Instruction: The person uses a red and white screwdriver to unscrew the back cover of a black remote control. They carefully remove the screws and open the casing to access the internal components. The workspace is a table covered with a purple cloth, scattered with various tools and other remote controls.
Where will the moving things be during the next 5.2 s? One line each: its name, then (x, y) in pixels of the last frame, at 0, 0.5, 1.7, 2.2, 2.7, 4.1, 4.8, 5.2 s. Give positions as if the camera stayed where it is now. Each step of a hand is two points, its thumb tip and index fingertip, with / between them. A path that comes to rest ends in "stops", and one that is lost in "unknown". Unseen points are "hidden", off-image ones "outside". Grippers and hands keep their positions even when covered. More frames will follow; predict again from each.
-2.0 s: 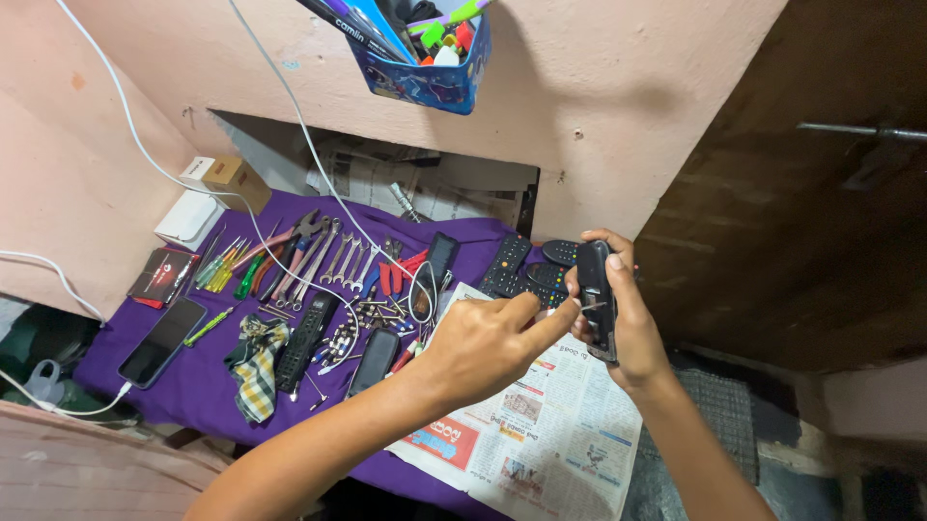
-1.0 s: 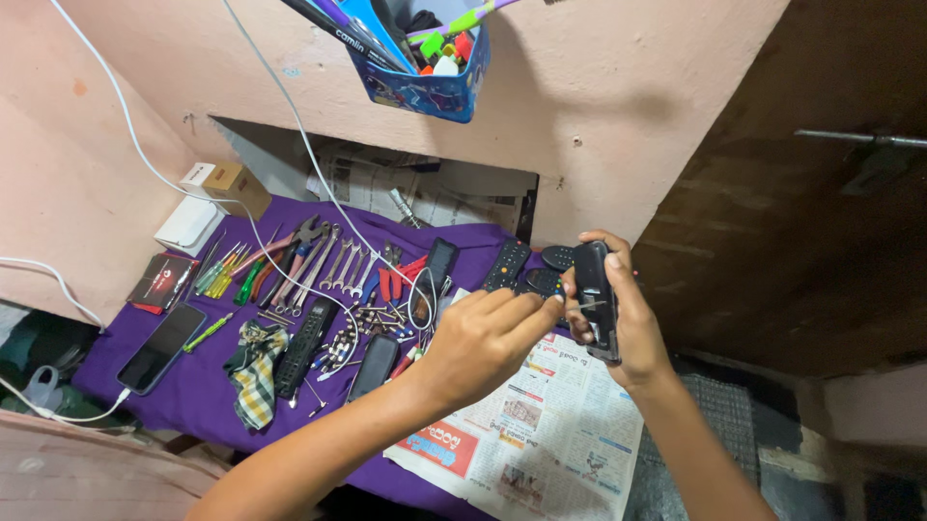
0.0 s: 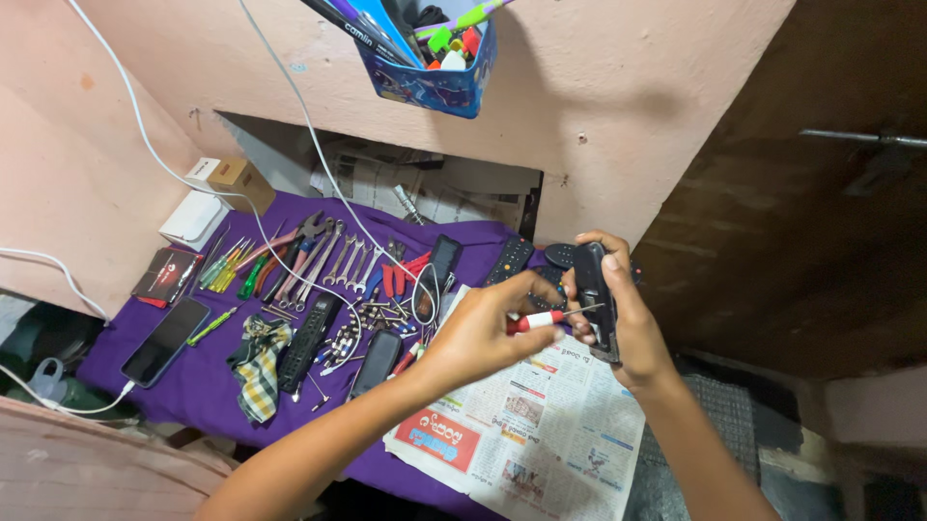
red and white screwdriver: (543, 318) (560, 310) (554, 308) (550, 307) (551, 311) (570, 318) (548, 320) (551, 320)
left hand: (555, 329)/(552, 312) (556, 320)/(545, 311) (546, 325)/(545, 299) (542, 324)/(532, 308) (545, 327)/(531, 316) (538, 341)/(560, 314) stops
right hand: (610, 259)/(581, 242) (616, 257)/(587, 241) (625, 249)/(591, 237) (624, 250)/(589, 235) (623, 251)/(587, 237) (629, 258)/(593, 241) (618, 262)/(586, 245) (618, 261)/(587, 245)

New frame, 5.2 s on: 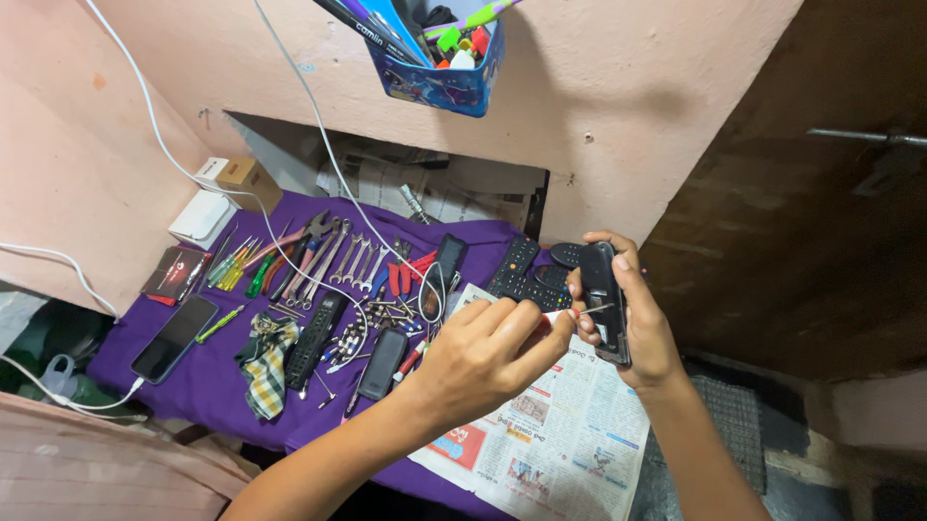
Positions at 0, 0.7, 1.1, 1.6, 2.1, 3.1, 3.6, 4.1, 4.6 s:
red and white screwdriver: (555, 317) (566, 318) (555, 314) (557, 318) (558, 317) (556, 319) (562, 321) (574, 311) (560, 309)
left hand: (545, 340)/(564, 315) (561, 343)/(558, 304) (555, 330)/(546, 309) (554, 340)/(556, 307) (539, 336)/(563, 310) (557, 329)/(563, 313) (565, 329)/(548, 333) (561, 328)/(567, 309) (556, 313)/(552, 317)

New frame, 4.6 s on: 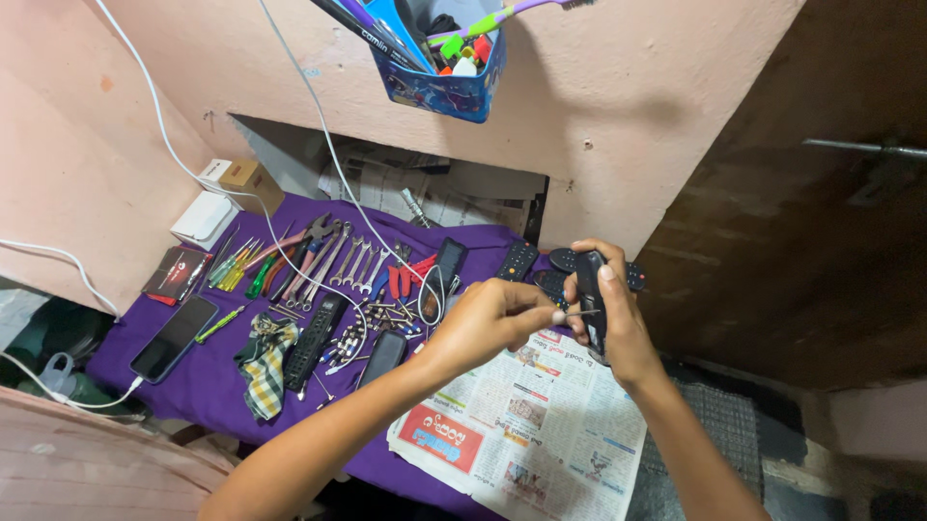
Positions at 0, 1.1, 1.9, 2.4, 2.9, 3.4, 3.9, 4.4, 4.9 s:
black remote-like handset with open back: (592, 307) (611, 308) stops
red and white screwdriver: (561, 316) (563, 305) (583, 310) (570, 321) (574, 319) (574, 324) (573, 323) (587, 321) (576, 323)
left hand: (556, 319)/(552, 323) (553, 320)/(575, 296) (546, 334)/(568, 300) (566, 330)/(543, 330) (560, 336)/(563, 312) (569, 334)/(557, 324) (568, 336)/(563, 321) (557, 346)/(574, 317) (570, 336)/(575, 317)
right hand: (607, 266)/(577, 248) (632, 263)/(594, 244) stops

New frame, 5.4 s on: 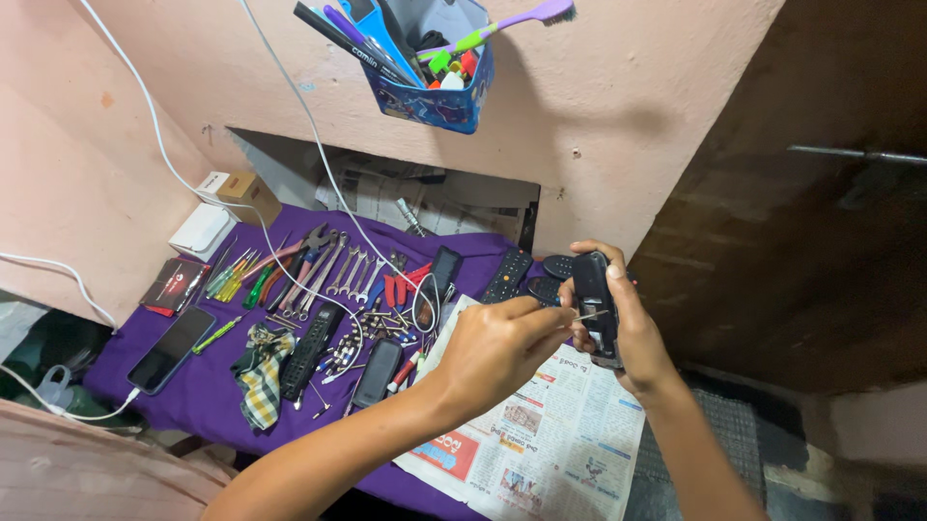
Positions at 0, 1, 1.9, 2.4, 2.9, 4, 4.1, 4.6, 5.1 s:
black remote-like handset with open back: (597, 310) (594, 311) (601, 310) (597, 311) (603, 313) (604, 308) (608, 308) (583, 323) (584, 327)
red and white screwdriver: (574, 320) (573, 319) (555, 326) (572, 321) (570, 323) (560, 312) (559, 309) (572, 280) (581, 279)
left hand: (564, 335)/(567, 318) (559, 337)/(564, 309) (559, 339)/(539, 329) (549, 336)/(551, 322) (556, 342)/(556, 323) (546, 327)/(560, 297) (551, 317)/(556, 289) (568, 285)/(561, 265) (583, 287)/(574, 270)
right hand: (616, 264)/(578, 251) (613, 267)/(575, 252) (620, 269)/(586, 248) (614, 271)/(583, 252) (620, 272)/(587, 252) (625, 267)/(589, 248) (628, 265)/(592, 246) (593, 277)/(566, 283) (595, 275)/(558, 294)

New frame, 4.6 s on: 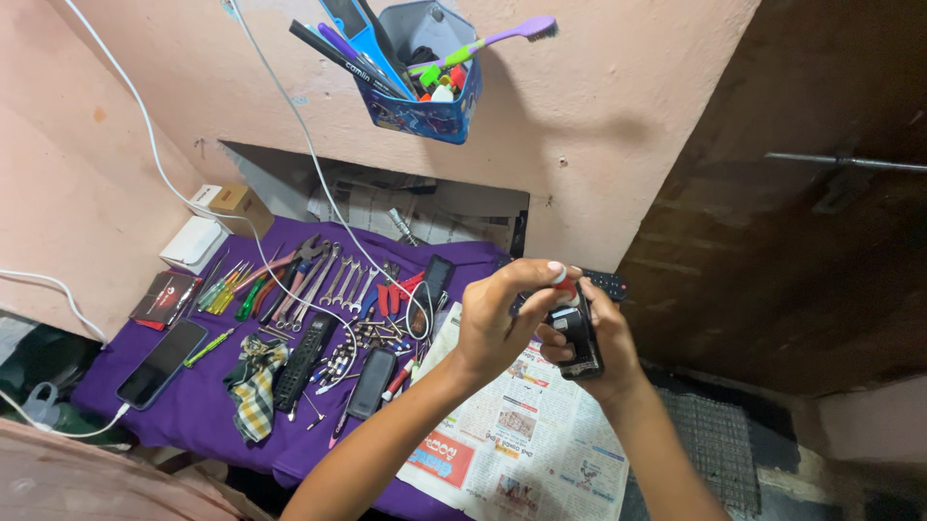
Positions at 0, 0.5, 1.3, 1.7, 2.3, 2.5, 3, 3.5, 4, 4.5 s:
black remote-like handset with open back: (577, 327) (578, 331) (580, 329) (576, 325) (575, 324) (572, 323) (582, 315) (598, 309) stops
red and white screwdriver: (565, 284) (574, 283) (567, 286) (550, 282) (542, 281) (539, 281) (550, 280) (542, 284) (546, 280) (543, 289)
left hand: (560, 289)/(554, 269) (575, 291)/(567, 274) (571, 293)/(559, 279) (570, 291)/(535, 278) (545, 277)/(514, 273) (549, 279)/(528, 251) (540, 273)/(542, 258) (527, 272)/(518, 267) (523, 280)/(518, 240) (529, 287)/(504, 276)
right hand: (585, 281)/(559, 288) (587, 280)/(552, 299) (590, 282)/(561, 285) (593, 285)/(559, 270) (593, 282)/(562, 267) (590, 283)/(558, 267) (605, 277)/(574, 259) (629, 273)/(603, 249) stops

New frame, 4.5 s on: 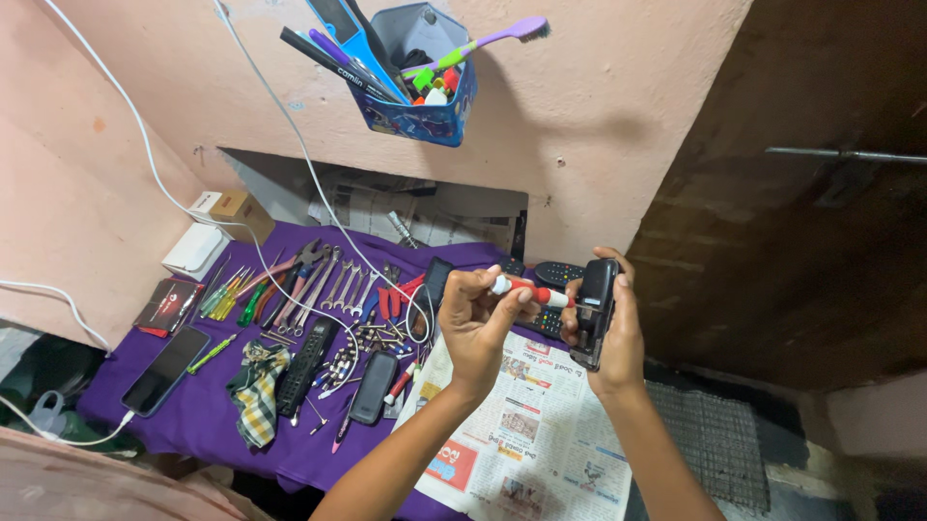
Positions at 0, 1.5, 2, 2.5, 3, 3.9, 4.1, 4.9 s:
red and white screwdriver: (536, 294) (530, 291) (529, 293) (531, 296) (529, 290) (529, 283) (523, 283) (516, 280)
left hand: (522, 292)/(496, 282) (503, 289)/(488, 276) (501, 288)/(486, 282) (510, 295)/(488, 291) (509, 285)/(485, 285) (510, 273)/(486, 273) (500, 272)/(479, 268) (497, 267)/(463, 277)

